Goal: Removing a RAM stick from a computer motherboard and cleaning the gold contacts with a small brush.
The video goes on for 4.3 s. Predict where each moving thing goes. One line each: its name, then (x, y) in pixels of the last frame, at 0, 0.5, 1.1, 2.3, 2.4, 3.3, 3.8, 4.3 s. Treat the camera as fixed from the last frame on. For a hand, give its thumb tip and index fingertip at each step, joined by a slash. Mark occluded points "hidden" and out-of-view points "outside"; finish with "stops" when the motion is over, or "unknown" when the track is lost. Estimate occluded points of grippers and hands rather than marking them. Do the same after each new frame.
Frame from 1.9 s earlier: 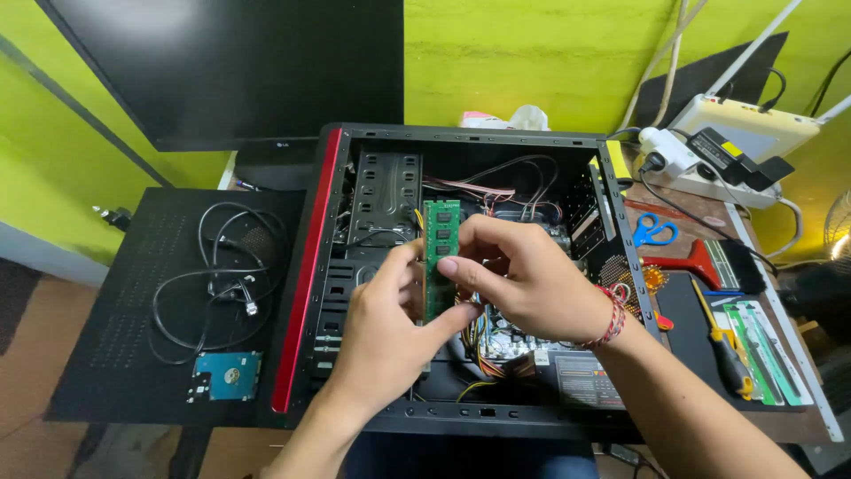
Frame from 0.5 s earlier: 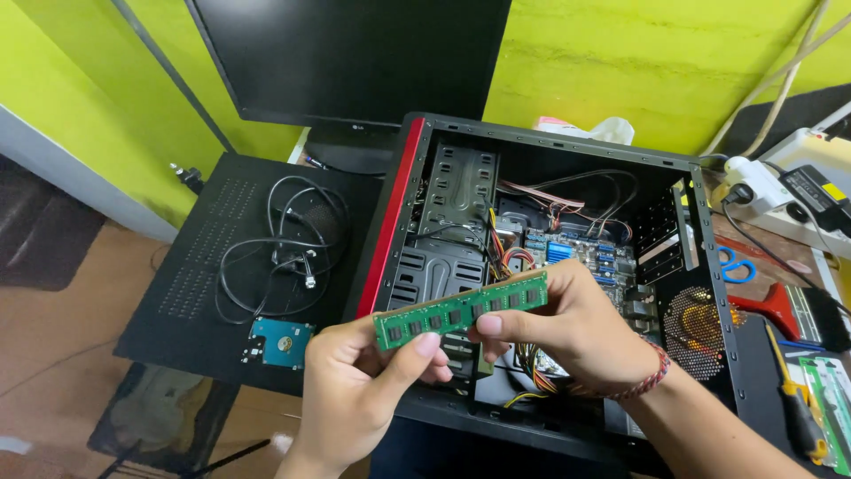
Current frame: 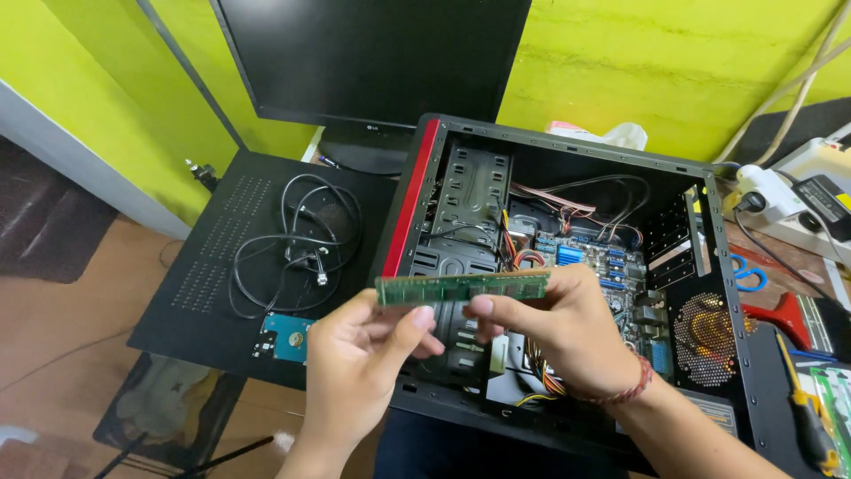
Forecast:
green RAM stick: (461, 287) (483, 303) (510, 282) (561, 262) (567, 267) (646, 213) (643, 247) (656, 261)
left hand: (426, 314)/(432, 297) (533, 378)/(494, 304) (509, 354)/(522, 302) (570, 276)/(576, 286) (576, 282)/(584, 281) (652, 228)/(648, 241) (651, 262)/(648, 262) (675, 277)/(667, 280)
right hand: (476, 305)/(487, 334) (519, 340)/(499, 298) (546, 305)/(537, 294) (604, 277)/(601, 284) (608, 280)/(605, 288) (636, 316)/(630, 301) (665, 306)/(667, 280) (726, 288)/(707, 284)

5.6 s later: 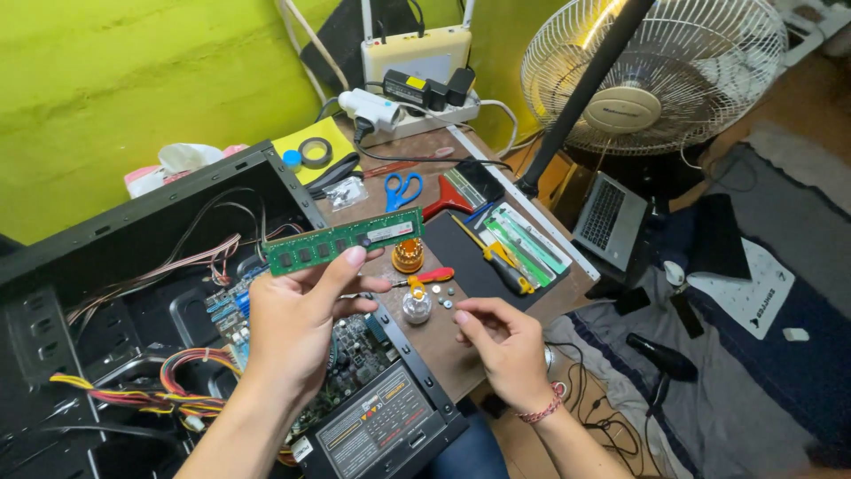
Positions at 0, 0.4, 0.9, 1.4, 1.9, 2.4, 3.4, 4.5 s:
green RAM stick: (343, 242) (368, 246) (392, 257) (388, 261) (388, 263) (388, 264) (278, 294) (158, 430)
small yellow brush: (504, 254) (504, 254) (504, 254) (498, 248) (493, 242) (490, 245) (454, 228) (274, 374)
yellow and black screwdriver: (489, 254) (489, 254) (489, 254) (493, 251) (465, 267) stops
left hand: (362, 253)/(371, 264) (385, 256)/(393, 270) (400, 269)/(412, 286) (398, 270)/(411, 289) (396, 273)/(409, 285) (397, 274)/(409, 287) (290, 309)/(312, 334) (153, 427)/(156, 464)
right hand: (460, 318)/(456, 310) (466, 330)/(461, 324) (453, 327)/(448, 321) (506, 255)/(500, 248) (494, 256)/(507, 257) (490, 259)/(511, 266) (455, 236)/(451, 230) (243, 349)/(255, 367)

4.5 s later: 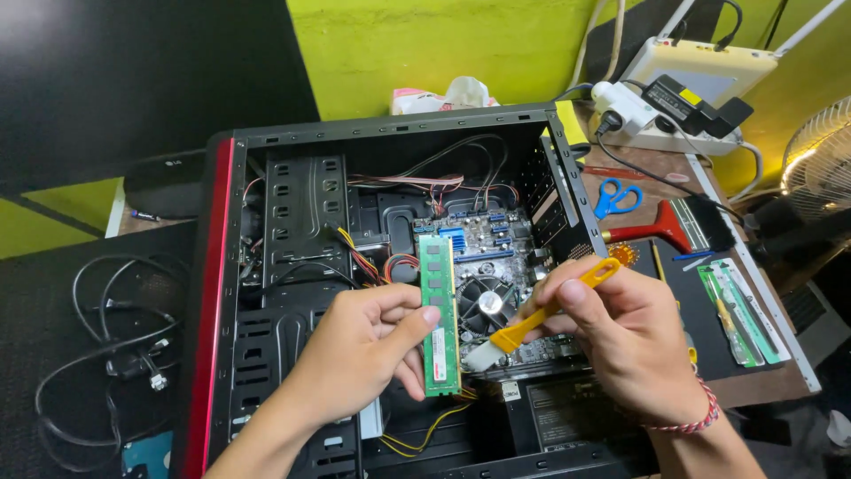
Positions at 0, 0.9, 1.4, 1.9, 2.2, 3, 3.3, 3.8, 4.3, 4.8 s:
green RAM stick: (439, 315) (455, 339) (455, 347) (451, 342) (459, 359) (454, 351) (450, 340) (444, 315) (461, 357) (460, 365)
small yellow brush: (539, 318) (496, 330) (525, 302) (547, 336) (553, 265) (541, 288) (521, 354) (549, 302) (547, 270) (538, 315)
left hand: (439, 311)/(426, 342) (454, 334)/(422, 366) (456, 343)/(423, 375) (452, 334)/(416, 370) (460, 356)/(434, 389) (453, 345)/(413, 378) (450, 334)/(421, 370) (444, 318)/(435, 343) (460, 356)/(434, 389) (462, 365)/(436, 394)
right hand: (563, 285)/(545, 305) (520, 302)/(507, 320) (553, 272)/(539, 290) (570, 294)/(552, 319) (566, 239)/(556, 248) (552, 270)/(536, 281) (523, 330)/(512, 351) (566, 260)/(551, 283) (571, 250)/(556, 260) (559, 290)/(541, 304)

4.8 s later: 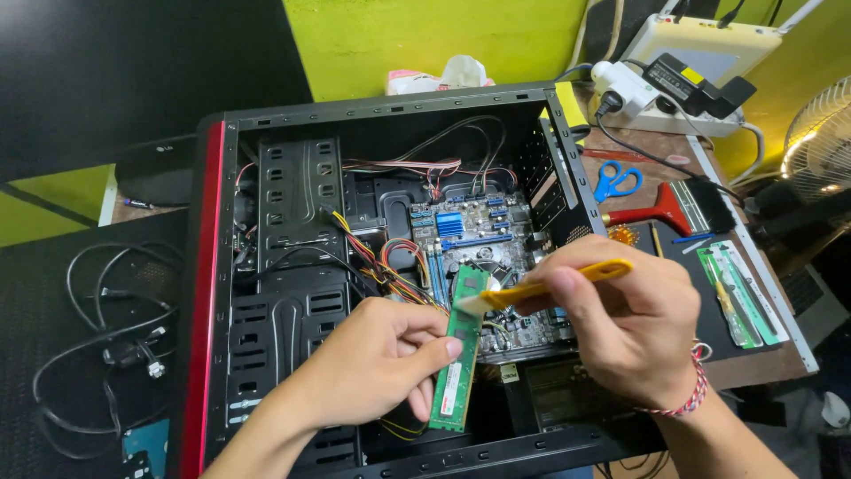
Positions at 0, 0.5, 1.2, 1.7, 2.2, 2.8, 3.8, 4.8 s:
green RAM stick: (459, 349) (456, 347) (451, 331) (437, 315) (439, 318) (447, 333) (440, 325) (428, 306)
small yellow brush: (537, 287) (531, 271) (555, 236) (507, 208) (507, 234) (524, 218) (523, 256) (478, 329)
left hand: (461, 348)/(435, 378) (459, 345)/(429, 375) (449, 329)/(417, 362) (436, 310)/(410, 350) (440, 315)/(403, 352) (447, 334)/(421, 367) (440, 322)/(407, 357) (428, 302)/(405, 341)
right hand: (559, 269)/(540, 285) (539, 259)/(530, 267) (571, 222)/(552, 232) (514, 185)/(506, 200) (514, 213)/(506, 240) (537, 201)/(521, 212) (541, 232)/(521, 245) (473, 305)/(476, 339)

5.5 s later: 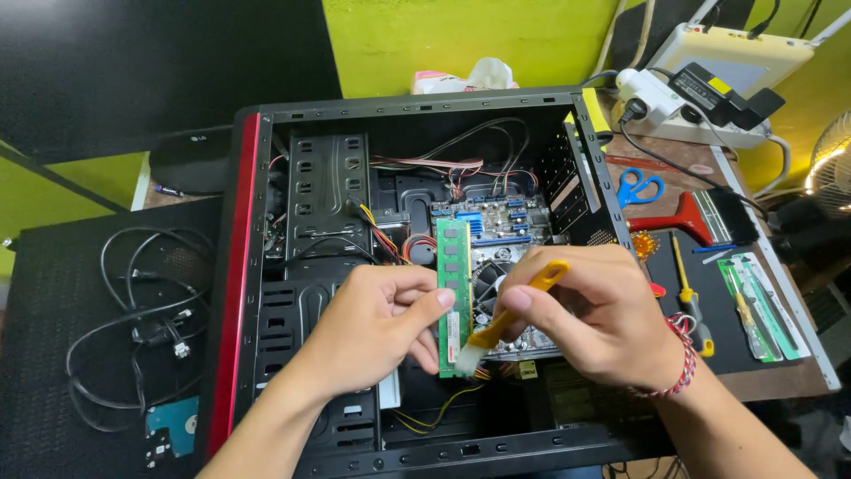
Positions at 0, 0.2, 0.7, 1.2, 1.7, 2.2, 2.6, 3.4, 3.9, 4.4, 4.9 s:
green RAM stick: (455, 298) (465, 319) (448, 290) (456, 303) (457, 304) (455, 300) (454, 296) (467, 290) (475, 263) (463, 276) (490, 240)
small yellow brush: (512, 315) (527, 255) (503, 316) (541, 270) (555, 240) (541, 245) (550, 247) (508, 289) (502, 275) (518, 268) (541, 240)
left hand: (453, 292)/(430, 328) (465, 316)/(435, 349) (446, 286)/(432, 322) (455, 297)/(428, 334) (455, 299)/(422, 335) (452, 291)/(419, 331) (451, 288)/(426, 328) (458, 295)/(458, 315) (469, 314)/(478, 248) (451, 304)/(479, 279) (452, 300)/(459, 300)
right hand: (510, 291)/(507, 312) (538, 237)/(526, 250) (503, 295)/(503, 316) (565, 232)/(540, 266) (585, 215)/(558, 234) (561, 229)/(544, 243) (569, 221)/(552, 246) (500, 256)/(498, 283) (491, 256)/(486, 268) (517, 232)/(511, 245) (553, 195)/(546, 220)

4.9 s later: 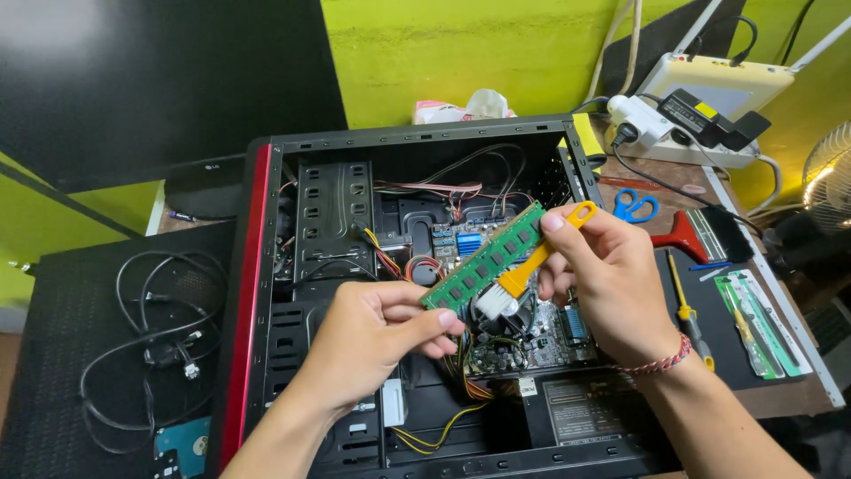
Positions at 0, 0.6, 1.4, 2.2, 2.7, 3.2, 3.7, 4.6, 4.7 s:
green RAM stick: (487, 261) (443, 241) (470, 255) (463, 257) (456, 254) (454, 246) (461, 255) (451, 252) (451, 256)
small yellow brush: (535, 261) (502, 266) (484, 271) (499, 268) (519, 258) (576, 214) (533, 236) (568, 216) (552, 235)
left hand: (452, 318)/(460, 318) (420, 289)/(434, 287) (429, 298)/(441, 306) (425, 297)/(438, 308) (417, 292)/(428, 312) (416, 289)/(428, 299) (422, 294)/(436, 313) (416, 292)/(426, 305) (414, 290)/(427, 302)
right hand: (544, 219)/(539, 241) (507, 272)/(503, 256) (493, 271)/(476, 261) (519, 265)/(501, 257) (535, 255)/(522, 244) (593, 205)/(583, 198) (548, 233)/(535, 219) (583, 208)/(572, 200) (572, 231)/(555, 220)

